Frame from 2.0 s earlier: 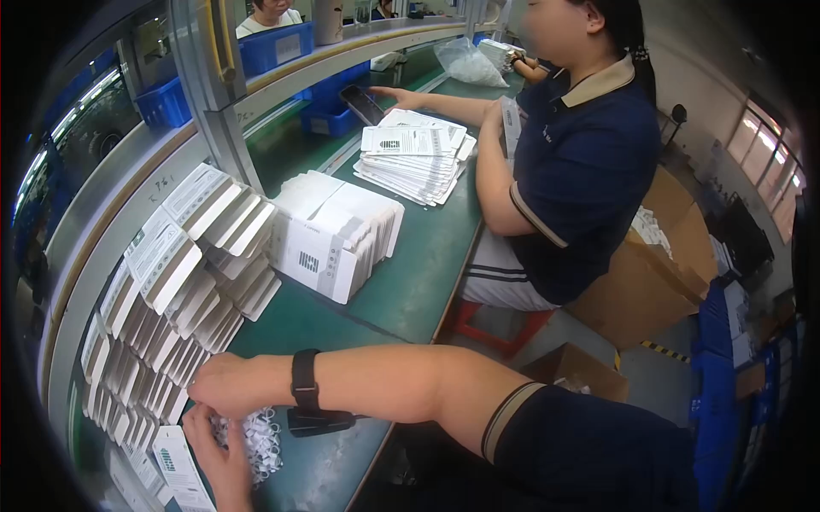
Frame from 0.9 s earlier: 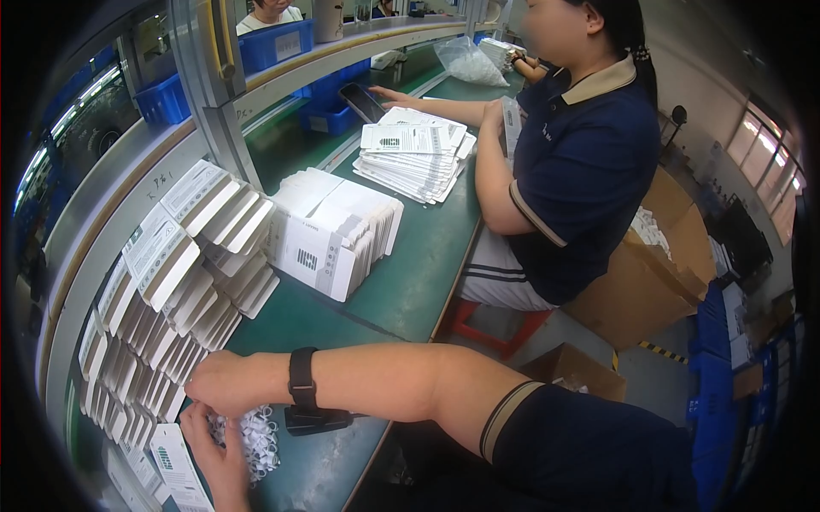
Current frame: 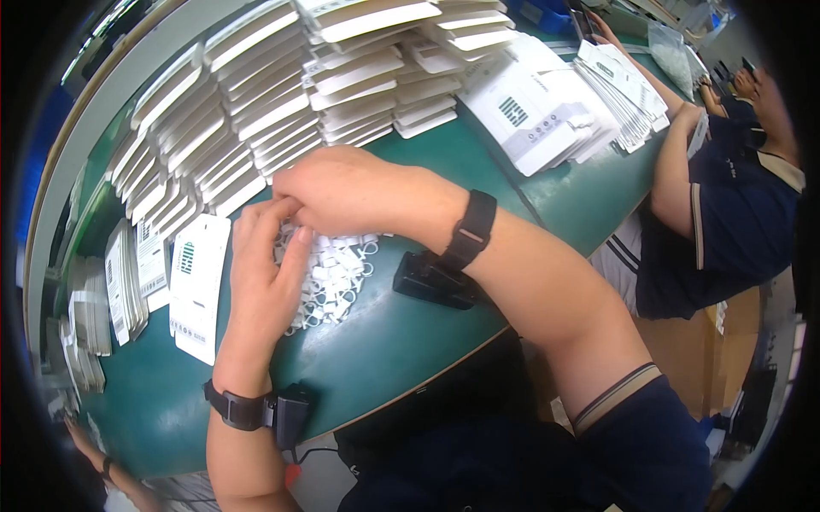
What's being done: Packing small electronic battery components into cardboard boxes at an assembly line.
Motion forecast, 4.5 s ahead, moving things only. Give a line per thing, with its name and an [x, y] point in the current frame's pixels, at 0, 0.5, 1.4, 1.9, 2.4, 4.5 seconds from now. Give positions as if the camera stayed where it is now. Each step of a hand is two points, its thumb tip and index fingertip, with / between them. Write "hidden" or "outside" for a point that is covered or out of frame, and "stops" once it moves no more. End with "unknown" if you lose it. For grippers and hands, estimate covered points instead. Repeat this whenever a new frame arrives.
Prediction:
left hand: [303, 236]/[296, 205] [273, 223]/[272, 196] [296, 268]/[290, 231] [322, 278]/[322, 246] [313, 274]/[300, 234] [304, 274]/[292, 239]
right hand: [300, 215]/[297, 205] [302, 219]/[291, 200] [272, 238]/[238, 186] [269, 236]/[225, 181] [266, 223]/[205, 162] [269, 227]/[216, 160]

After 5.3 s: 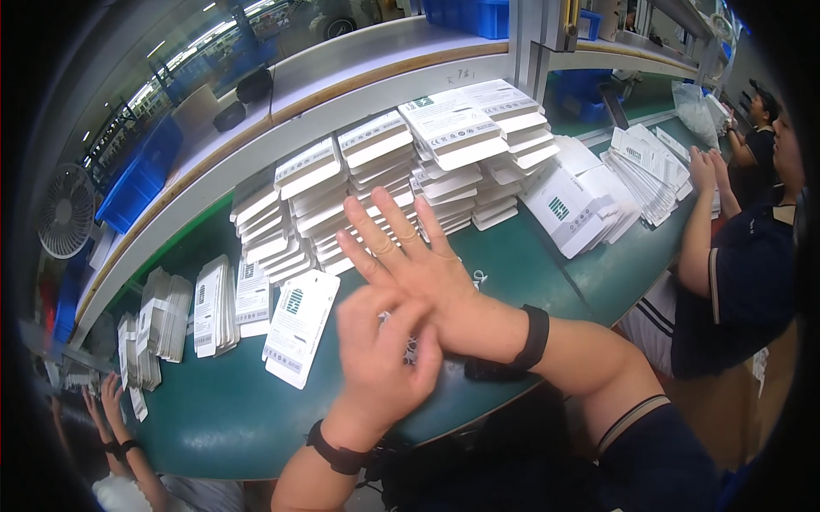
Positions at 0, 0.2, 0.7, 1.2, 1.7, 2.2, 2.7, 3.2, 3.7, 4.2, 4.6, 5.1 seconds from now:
left hand: [418, 331]/[420, 303] [431, 342]/[439, 315] [415, 328]/[417, 303] [419, 332]/[417, 302] [394, 339]/[393, 311] [394, 317]/[380, 290] [395, 320]/[376, 292] [414, 329]/[399, 299] [424, 347]/[433, 323] [383, 303]/[351, 255] [381, 307]/[372, 274] [366, 303]/[373, 269]
right hand: [373, 291]/[342, 235] [373, 283]/[340, 227] [374, 287]/[341, 231] [374, 282]/[342, 225] [355, 284]/[332, 224] [343, 291]/[324, 224] [340, 288]/[323, 222] [343, 288]/[324, 221] [374, 260]/[356, 200] [363, 297]/[322, 238] [366, 306]/[314, 270] [365, 311]/[319, 264]

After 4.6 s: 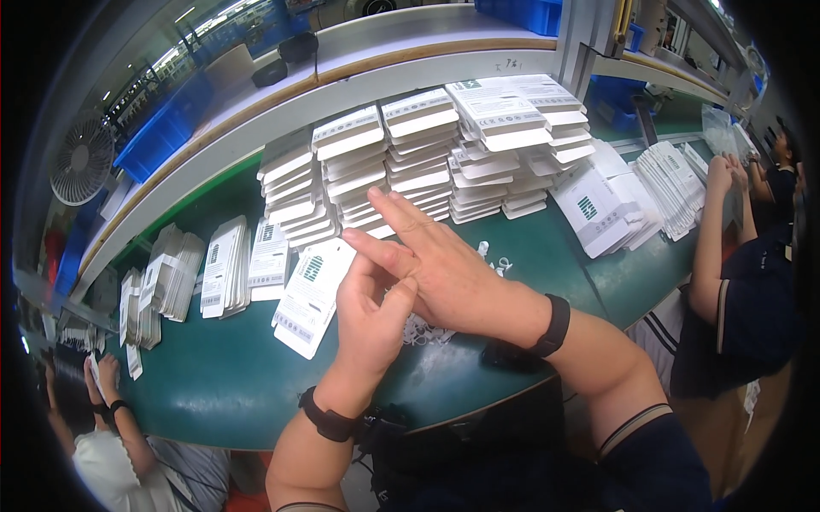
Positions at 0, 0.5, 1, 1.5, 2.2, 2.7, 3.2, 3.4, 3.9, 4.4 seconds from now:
left hand: [413, 280]/[406, 246] [397, 274]/[406, 241] [398, 284]/[413, 249] [397, 280]/[411, 246] [397, 277]/[412, 247] [397, 255]/[399, 237] [409, 265]/[423, 268] [413, 272]/[427, 272] [414, 268]/[433, 272] [425, 259]/[434, 250]
right hand: [394, 278]/[349, 233] [393, 283]/[355, 228] [396, 282]/[352, 231] [395, 292]/[349, 233] [391, 296]/[347, 235] [413, 255]/[376, 203] [417, 267]/[401, 263] [417, 271]/[402, 274] [417, 261]/[404, 271] [419, 254]/[408, 257]

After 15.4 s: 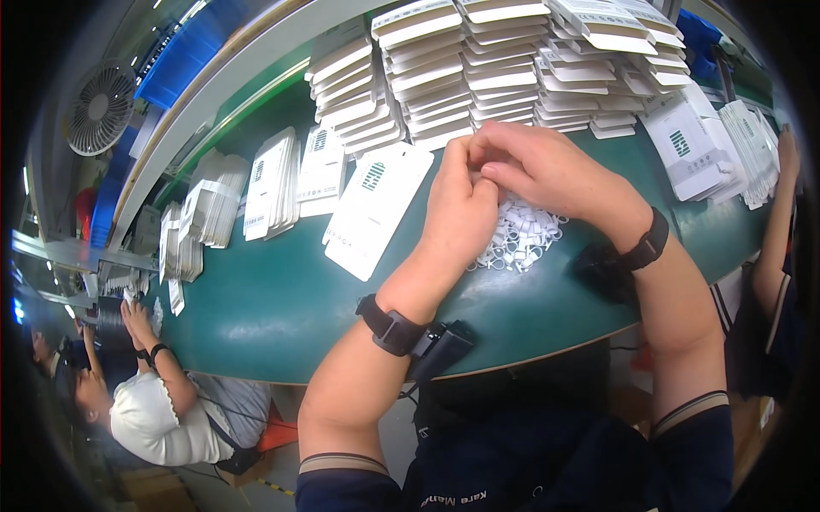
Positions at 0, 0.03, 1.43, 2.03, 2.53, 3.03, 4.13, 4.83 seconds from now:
flat white battery box: [375, 209] [375, 209] [375, 209] [388, 185] [397, 189] [350, 193] [428, 231] [429, 233]
left hand: [484, 174]/[489, 143] [482, 174]/[486, 139] [353, 263]/[336, 223] [379, 220]/[369, 180] [408, 195]/[402, 148] [325, 161]/[332, 141] [448, 243]/[468, 207] [479, 241]/[476, 199]
right hand: [489, 171]/[484, 157] [491, 172]/[483, 158] [471, 196]/[457, 173] [472, 197]/[463, 180] [480, 202]/[474, 183] [483, 195]/[480, 182] stops

